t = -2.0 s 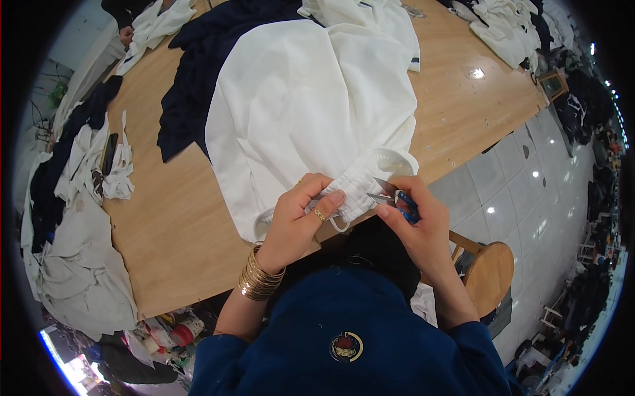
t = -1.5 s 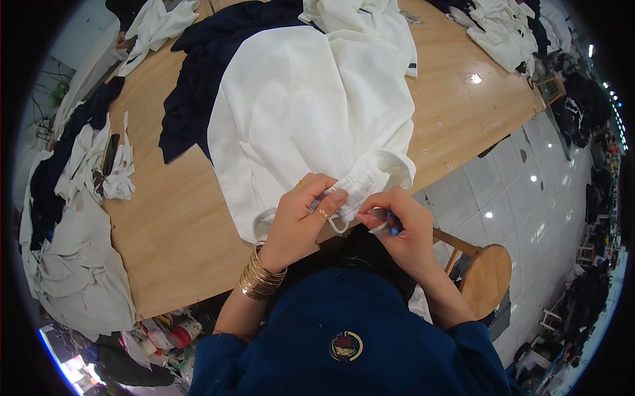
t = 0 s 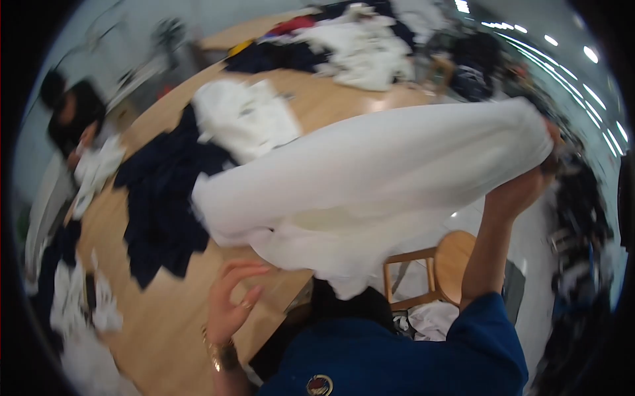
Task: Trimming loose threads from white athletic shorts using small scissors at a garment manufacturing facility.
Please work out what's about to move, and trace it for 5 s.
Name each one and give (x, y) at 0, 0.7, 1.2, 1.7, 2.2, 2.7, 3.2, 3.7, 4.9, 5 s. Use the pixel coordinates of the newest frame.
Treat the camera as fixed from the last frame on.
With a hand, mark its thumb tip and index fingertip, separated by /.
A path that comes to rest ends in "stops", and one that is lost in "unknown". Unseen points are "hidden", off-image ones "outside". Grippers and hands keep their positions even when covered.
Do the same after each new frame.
small blue-handled thread snips: hidden hidden hidden (526, 202) (314, 202) (315, 199) (315, 197) (314, 192) (301, 224) (300, 233)
white athletic shorts: (372, 183) (547, 260) (519, 310) hidden hidden hidden hidden hidden hidden hidden
white athletic shorts: (238, 117) (238, 117) (238, 117) (238, 117) (238, 117) (242, 118) (224, 109) (177, 308) (178, 299) (178, 299)
left hand: (261, 286)/(261, 268) (300, 245)/(300, 226) (299, 245)/(301, 228) (396, 332)/(424, 340) (223, 237)/(297, 237) (244, 124)/(221, 121) (176, 61)/(180, 59) (108, 236)/(119, 229) outside (184, 345)/(214, 325)

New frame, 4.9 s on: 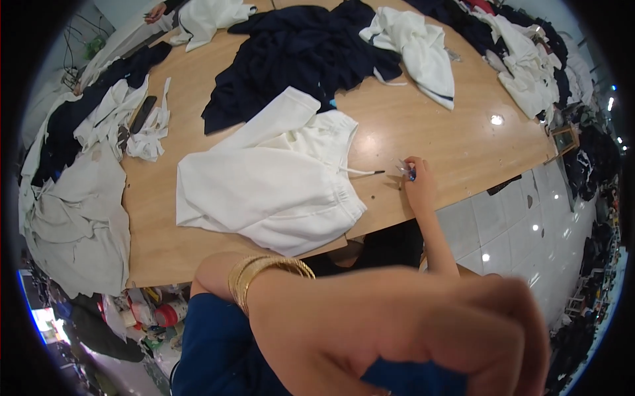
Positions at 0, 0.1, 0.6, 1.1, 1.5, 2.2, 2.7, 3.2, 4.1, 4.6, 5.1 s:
small blue-handled thread snips: (408, 171) (403, 179) (376, 219) (417, 181) (541, 141) (544, 185) (418, 200) (484, 195) (429, 226) (455, 218) (457, 232)
white athletic shorts: (273, 183) (273, 183) (273, 183) (361, 195) (579, 241) (541, 263) (487, 225) (497, 183) (484, 188) (498, 186) (485, 190)
left hand: outside (436, 281)/(466, 257) (325, 156)/(325, 142) (363, 177)/(363, 169) (302, 165)/(337, 143) (313, 151)/(343, 133) (359, 206)/(376, 190) (363, 218)/(381, 199) (361, 216)/(376, 210) (401, 214)/(400, 215) (408, 213)/(407, 221)
right hand: (407, 172)/(409, 165) (414, 178)/(415, 172) (362, 224)/(364, 207) (394, 186)/(400, 156) (515, 139)/(509, 141) (539, 154)/(533, 146) (400, 196)/(402, 175) (464, 185)/(460, 186) (406, 228)/(417, 223) (442, 212)/(446, 205) (438, 222)/(446, 217)

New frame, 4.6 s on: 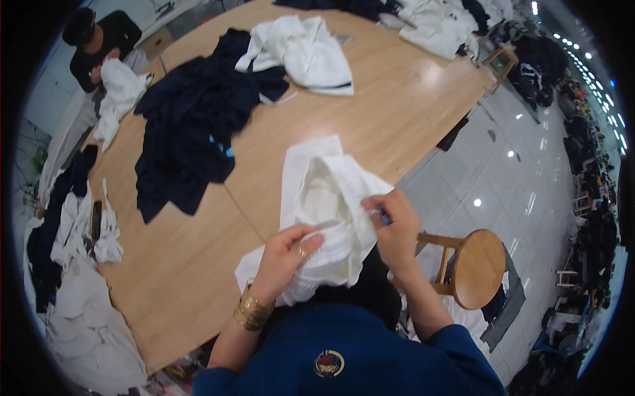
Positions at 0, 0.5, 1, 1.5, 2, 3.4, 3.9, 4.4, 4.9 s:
small blue-handled thread snips: (383, 215) (383, 233) (367, 255) (378, 241) (365, 245) (370, 246) (370, 245) (385, 237) (371, 252)
left hand: (317, 238)/(322, 237) (318, 239)/(323, 245) (327, 243)/(329, 250) (327, 238)/(328, 244) (331, 241)/(331, 246) (332, 241)/(335, 249) (331, 242)/(337, 243) (330, 242)/(335, 245) (317, 235)/(324, 240)
right hand: (366, 214)/(366, 207) (358, 232)/(364, 223) (349, 249)/(346, 237) (363, 251)/(376, 229) (358, 257)/(370, 239) (362, 258)/(376, 243) (361, 257)/(373, 239) (368, 248)/(378, 234) (358, 266)/(370, 244)

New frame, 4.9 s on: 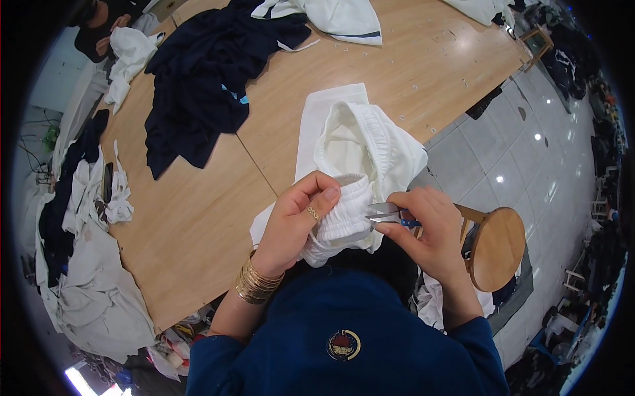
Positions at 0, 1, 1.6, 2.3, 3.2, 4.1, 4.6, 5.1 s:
right hand: (377, 229)/(393, 205) (383, 231)/(399, 208) (375, 223)/(392, 207) (377, 221)/(395, 209) (379, 219)/(380, 202) (380, 240)/(398, 204) (385, 234)/(403, 212) (386, 233)/(401, 214)

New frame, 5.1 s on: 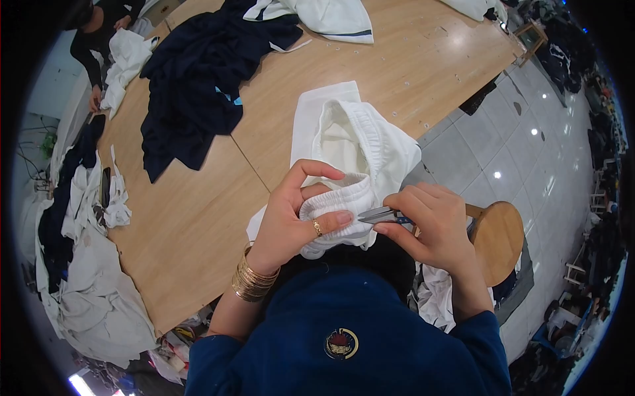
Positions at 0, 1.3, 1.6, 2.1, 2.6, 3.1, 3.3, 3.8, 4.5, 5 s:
small blue-handled thread snips: (385, 216) (393, 222) (398, 251) (424, 203) (391, 203) (359, 205) (354, 206) (357, 204) (359, 204) (362, 201)
white athletic shorts: (345, 169) (343, 170) (342, 171) (340, 174) (332, 180) stops
left hand: (350, 218)/(337, 176) (346, 204)/(339, 177) (347, 197)/(340, 175) (337, 199)/(333, 176) (305, 214)/(296, 176) (300, 207)/(305, 176) stops
right hand: (380, 228)/(394, 209) (378, 233)/(387, 212) (367, 253)/(367, 242) (382, 221)/(384, 184) (359, 221)/(357, 186) (343, 222)/(356, 198) (341, 220)/(355, 198) (345, 216)/(362, 198) (347, 217)/(364, 198) (347, 209)/(363, 196)

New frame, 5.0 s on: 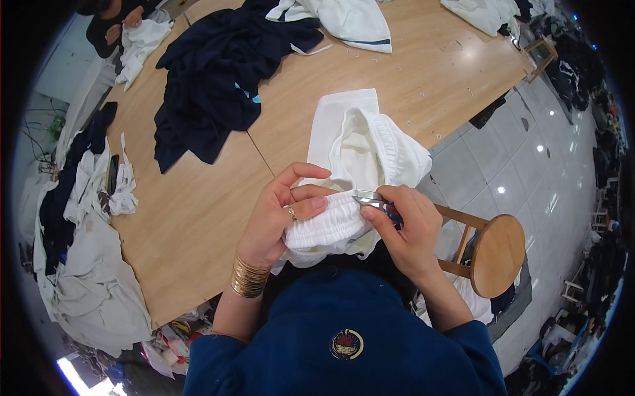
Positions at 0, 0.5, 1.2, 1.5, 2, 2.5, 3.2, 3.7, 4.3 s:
small blue-handled thread snips: (379, 203) (383, 196) (396, 200) (417, 197) (411, 205) (411, 196) (381, 209) (403, 197) (423, 182)
white athletic shorts: (353, 178) (353, 178) (353, 179) (354, 178) (356, 179) (356, 180) (357, 180) (356, 180) (347, 192)
left hand: (323, 202)/(325, 174) (325, 203)/(325, 174) (349, 218)/(353, 202) (343, 221)/(351, 202) (342, 216)/(351, 199) (342, 219)/(352, 208) (335, 217)/(347, 204) (333, 218)/(345, 205) (323, 230)/(331, 208)
right hand: (364, 209)/(380, 198) (368, 205)/(382, 194) (367, 194)/(373, 187) (394, 181)/(395, 180) (386, 206)/(380, 185) (388, 198)/(383, 186) (369, 221)/(385, 202) (380, 207)/(391, 180) (389, 203)/(395, 195)

